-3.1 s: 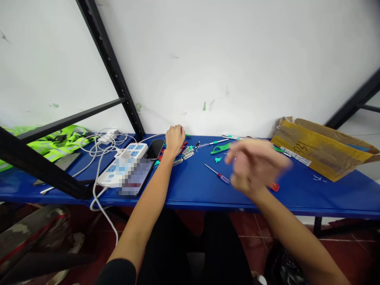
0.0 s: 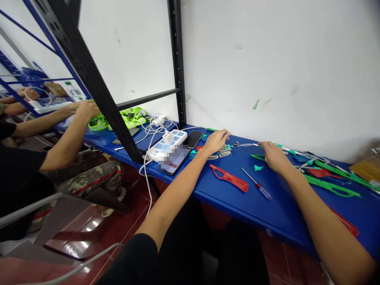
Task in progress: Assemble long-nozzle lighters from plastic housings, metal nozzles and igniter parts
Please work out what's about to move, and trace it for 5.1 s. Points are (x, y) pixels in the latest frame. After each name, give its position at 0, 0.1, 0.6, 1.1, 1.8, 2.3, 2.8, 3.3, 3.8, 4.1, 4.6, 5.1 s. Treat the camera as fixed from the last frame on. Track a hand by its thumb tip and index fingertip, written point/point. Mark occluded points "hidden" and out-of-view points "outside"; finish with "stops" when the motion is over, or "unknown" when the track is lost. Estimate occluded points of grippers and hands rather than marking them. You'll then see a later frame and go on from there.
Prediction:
red lighter housing half: (230, 179) (230, 179) (230, 179) (230, 179) (230, 179) (230, 179) (230, 179) (230, 179) (230, 179) (230, 179) (230, 179) (241, 183)
metal nozzle with teal collar and wires: hidden hidden hidden hidden hidden (238, 124) (250, 133) (234, 155) (217, 157) (210, 158) (210, 168) (214, 173)
left hand: (229, 135)/(230, 139) (228, 134)/(231, 138) (241, 141)/(242, 139) (241, 148)/(240, 150) (250, 150)/(248, 153) (242, 129)/(247, 132) unknown
right hand: (265, 151)/(257, 146) (267, 150)/(257, 141) (259, 149)/(248, 145) (261, 148)/(252, 145) (254, 149)/(244, 140) (256, 138)/(249, 137) (252, 144)/(248, 149) (238, 156)/(243, 164) (235, 152)/(225, 157) (225, 180)/(227, 164) (239, 191)/(237, 170) (247, 186)/(245, 177)

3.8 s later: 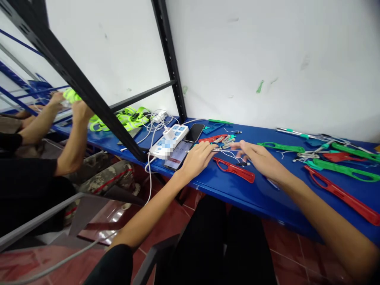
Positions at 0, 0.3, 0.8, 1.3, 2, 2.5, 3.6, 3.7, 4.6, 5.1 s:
red lighter housing half: (235, 170) (235, 170) (235, 170) (242, 175) (242, 178) (240, 178) (241, 177) (241, 177) (243, 179) (248, 182)
metal nozzle with teal collar and wires: (216, 149) (209, 150) (210, 160) (214, 165) (218, 168) (212, 170) (220, 172) (220, 171) (214, 170) (215, 171)
left hand: (215, 153)/(216, 149) (211, 148)/(208, 151) (217, 161)/(217, 162) (219, 167)/(221, 167) (219, 169)/(223, 168) (220, 173)/(220, 172) (222, 172)/(223, 173) stops
right hand: (234, 142)/(225, 148) (226, 171)/(228, 154) (241, 181)/(238, 161) (249, 175)/(247, 166) (247, 175)/(243, 171) (245, 181)/(238, 176) (247, 180)/(241, 179) (247, 179)/(241, 179) (246, 181)/(242, 178) (250, 178)/(244, 179)

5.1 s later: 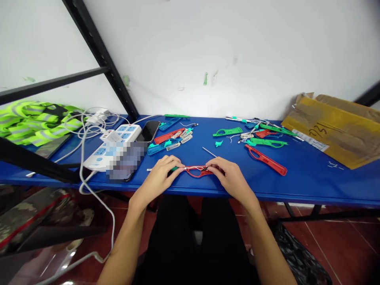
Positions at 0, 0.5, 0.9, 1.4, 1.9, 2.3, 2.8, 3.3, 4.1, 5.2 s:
metal nozzle with teal collar and wires: (177, 168) (177, 168) (151, 171) (174, 168) (159, 170) (160, 169) (159, 167) (158, 165) (163, 160) (162, 166)
small teal trigger: (218, 143) (218, 143) (218, 143) (208, 137) (185, 164) (190, 167) (195, 170) (198, 171) (199, 170) (199, 168)
left hand: (184, 169)/(185, 170) (185, 169)/(188, 169) (198, 152)/(199, 151) (210, 142)/(207, 140) (191, 168)/(192, 158) (190, 172)/(197, 161) (195, 170)/(197, 170) (193, 170)/(193, 171) (194, 168)/(193, 172) (197, 166)/(196, 168)

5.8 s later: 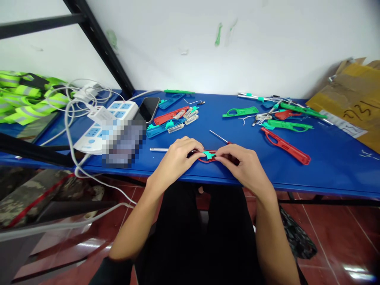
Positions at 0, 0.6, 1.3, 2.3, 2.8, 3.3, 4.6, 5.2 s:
left hand: (206, 152)/(204, 154) (206, 153)/(209, 152) (202, 152)/(207, 151) (201, 152)/(206, 152) (201, 155)/(207, 155) (202, 156)/(201, 158) (203, 155)/(207, 155) (201, 164)/(205, 155)

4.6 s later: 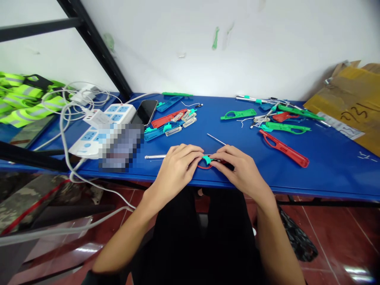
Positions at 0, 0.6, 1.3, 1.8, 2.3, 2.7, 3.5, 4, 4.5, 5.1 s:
metal nozzle with teal collar and wires: (163, 157) (161, 156) (168, 154) (173, 155) (162, 151) (167, 150) stops
left hand: (201, 158)/(205, 159) (199, 167)/(203, 159) (196, 168)/(201, 160) (192, 168)/(200, 164) (194, 161)/(200, 159) (196, 160)/(202, 159) stops

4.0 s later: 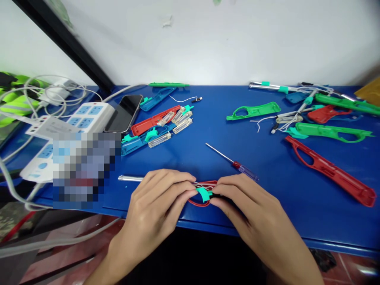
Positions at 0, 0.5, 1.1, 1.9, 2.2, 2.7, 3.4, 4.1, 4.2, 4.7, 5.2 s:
metal nozzle with teal collar and wires: (140, 179) (141, 179) (140, 179) (141, 181) (140, 181) (129, 186) (164, 189) (160, 187) (161, 188) (164, 187) (168, 185)
small teal trigger: (204, 194) (205, 193) (205, 193) (206, 193) (205, 192) (200, 187) (201, 187) (201, 188) (200, 189) (203, 194) (207, 193)
left hand: (189, 190)/(197, 190) (190, 189)/(196, 187) (190, 189)/(197, 188) (193, 190)/(198, 189) (193, 188)/(198, 189) (185, 191)/(190, 176) (172, 191)/(178, 183) (173, 194)/(183, 185) (174, 195)/(183, 186) (167, 192)/(187, 186) (168, 190)/(197, 178)
right hand: (215, 198)/(210, 197) (215, 199)/(211, 198) (203, 206)/(207, 193) (205, 207)/(208, 193) (207, 201)/(208, 190) (211, 200)/(202, 192) (226, 201)/(204, 188) (227, 201)/(202, 190) (227, 201)/(203, 191) (233, 216)/(205, 197) (230, 213)/(210, 199)

